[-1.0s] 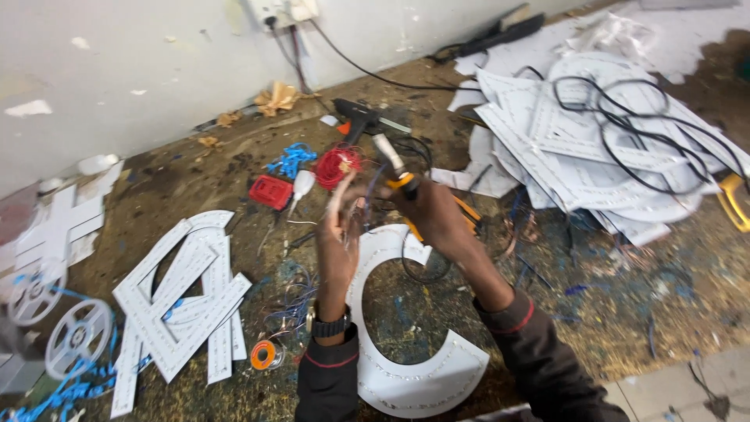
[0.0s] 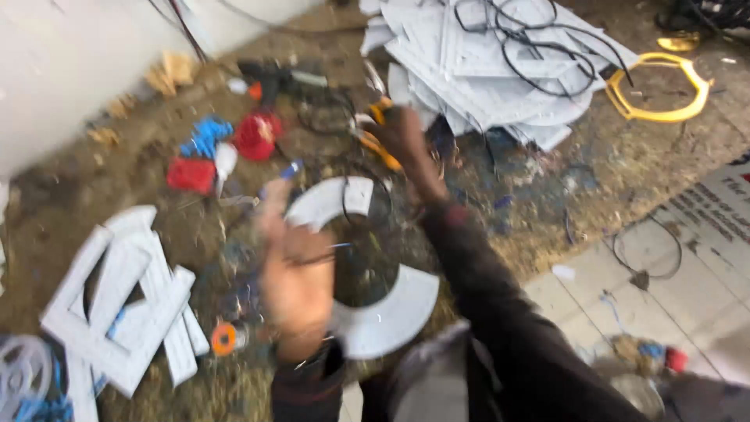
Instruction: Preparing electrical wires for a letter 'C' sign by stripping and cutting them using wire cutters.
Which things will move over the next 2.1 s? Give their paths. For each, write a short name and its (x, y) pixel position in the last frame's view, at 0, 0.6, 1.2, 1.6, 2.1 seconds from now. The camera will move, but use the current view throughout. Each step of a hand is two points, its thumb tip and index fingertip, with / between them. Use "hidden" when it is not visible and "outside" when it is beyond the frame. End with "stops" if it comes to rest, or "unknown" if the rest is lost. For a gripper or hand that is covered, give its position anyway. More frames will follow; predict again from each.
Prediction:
yellow and black pliers: (381, 105) (477, 185) (341, 245) (349, 234) (458, 128)
thin electrical wire pieces: (319, 252) (250, 241) (295, 248) (303, 241) (359, 286)
left hand: (275, 221)/(278, 184) (228, 231)/(229, 226) (266, 249)/(274, 240) (277, 234)/(289, 222) (336, 259)/(339, 254)
right hand: (363, 124)/(384, 127) (465, 196)/(476, 196) (334, 255)/(330, 231) (343, 247)/(349, 233) (442, 115)/(463, 129)

